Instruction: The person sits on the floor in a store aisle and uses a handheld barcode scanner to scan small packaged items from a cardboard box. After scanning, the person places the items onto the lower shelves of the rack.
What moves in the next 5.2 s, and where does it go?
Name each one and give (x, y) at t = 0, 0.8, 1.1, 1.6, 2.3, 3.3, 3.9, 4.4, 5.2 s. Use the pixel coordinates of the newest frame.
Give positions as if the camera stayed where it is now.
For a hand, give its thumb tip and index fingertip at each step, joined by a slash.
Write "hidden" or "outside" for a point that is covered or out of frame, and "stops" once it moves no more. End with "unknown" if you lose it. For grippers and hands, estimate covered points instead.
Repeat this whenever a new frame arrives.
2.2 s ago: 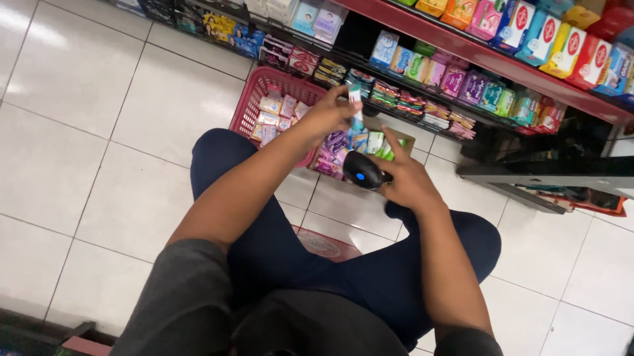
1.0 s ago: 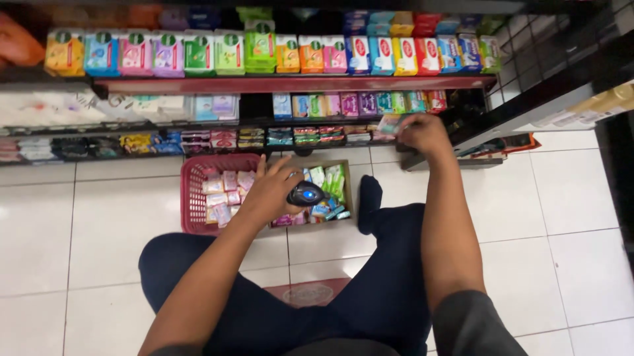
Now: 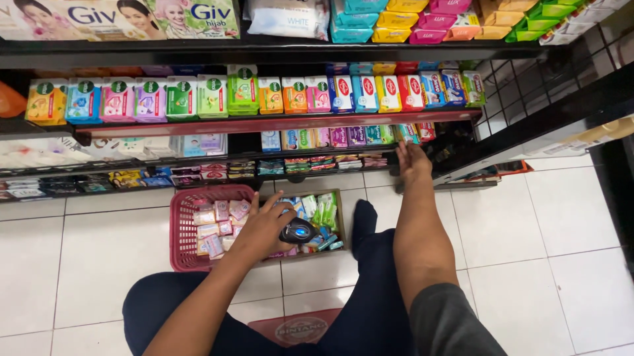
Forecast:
black handheld barcode scanner: (298, 231) (298, 232) (297, 231) (305, 205) (332, 195) (305, 188) (293, 201) (293, 198) (285, 214)
green soap pack: hidden hidden hidden hidden (316, 214) (257, 201) (245, 190) (250, 194) (268, 194)
left hand: (290, 246)/(295, 216) (290, 247)/(293, 216) (289, 245)/(292, 215) (306, 228)/(292, 196) (319, 235)/(316, 224) (254, 206)/(250, 188) (235, 180)/(253, 173) (242, 181)/(258, 172) (266, 191)/(263, 179)
right hand: (414, 143)/(410, 141) (407, 139)/(404, 139) (408, 136)/(404, 139) (323, 224)/(314, 197) (344, 208)/(344, 192) (327, 201)/(318, 180) (310, 216)/(298, 192) (307, 210)/(298, 191) (306, 226)/(284, 204)

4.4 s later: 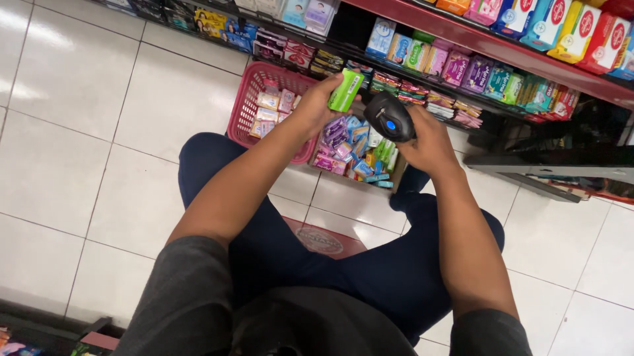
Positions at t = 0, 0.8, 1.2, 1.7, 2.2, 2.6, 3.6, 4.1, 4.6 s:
black handheld barcode scanner: (389, 117) (370, 131) (381, 130) (376, 130) (374, 131) (371, 132) (374, 129) (399, 137) (405, 140)
green soap pack: (346, 91) (372, 99) (400, 93) (525, 98) (515, 105) (516, 89) stops
left hand: (339, 75)/(358, 74) (362, 96)/(363, 82) (364, 144)/(379, 108) (364, 146)/(377, 114) (363, 146)/(373, 113) (359, 147)/(370, 116) (364, 146)/(375, 112) (366, 160)/(363, 135) (383, 163)/(379, 153)
right hand: (397, 136)/(400, 111) (385, 152)/(375, 119) (393, 152)/(387, 110) (506, 117)/(513, 115) (489, 121)/(488, 118) (493, 118)/(493, 111) (474, 108)/(471, 113) (406, 153)/(411, 140) (414, 158)/(420, 144)

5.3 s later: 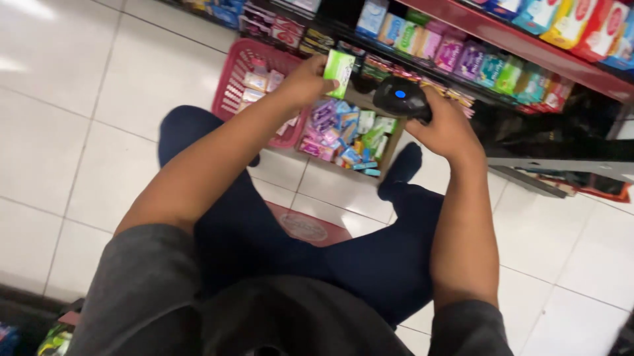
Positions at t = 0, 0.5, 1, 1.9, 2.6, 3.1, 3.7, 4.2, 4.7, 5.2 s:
black handheld barcode scanner: (400, 99) (387, 110) (397, 107) (359, 125) (368, 124) (368, 122) (365, 122) (362, 124) (366, 119) (394, 122)
green soap pack: (338, 74) (321, 71) (337, 77) (357, 94) (420, 88) (514, 90) (516, 92) (519, 78) stops
left hand: (336, 84)/(331, 60) (318, 65)/(326, 55) (336, 54)/(354, 60) (355, 84)/(361, 76) (357, 144)/(372, 103) (360, 143)/(371, 104) (355, 143)/(365, 104) (354, 145)/(363, 107) (357, 141)/(366, 101) (362, 154)/(359, 125)
right hand: (410, 123)/(418, 91) (395, 127)/(399, 105) (398, 120)/(409, 104) (370, 150)/(362, 121) (415, 128)/(415, 99) (497, 105)/(501, 103) (508, 106)/(504, 106) (510, 106)/(507, 101) (485, 103)/(479, 101) (404, 141)/(407, 126)

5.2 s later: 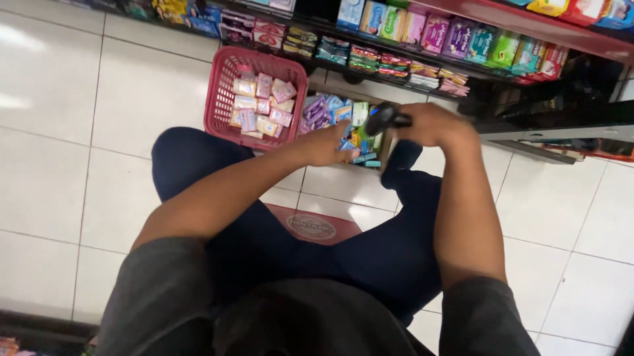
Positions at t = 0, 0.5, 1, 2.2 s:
black handheld barcode scanner: (383, 119) (397, 117) (392, 98) (354, 132)
green soap pack: hidden (369, 133) (340, 75) (330, 86)
left hand: (355, 154)/(350, 124) (366, 147)/(364, 140) (342, 85)/(327, 78) (338, 86)/(323, 66)
right hand: (395, 136)/(396, 121) (407, 137)/(414, 120) (405, 118)/(412, 94) (368, 151)/(346, 117)

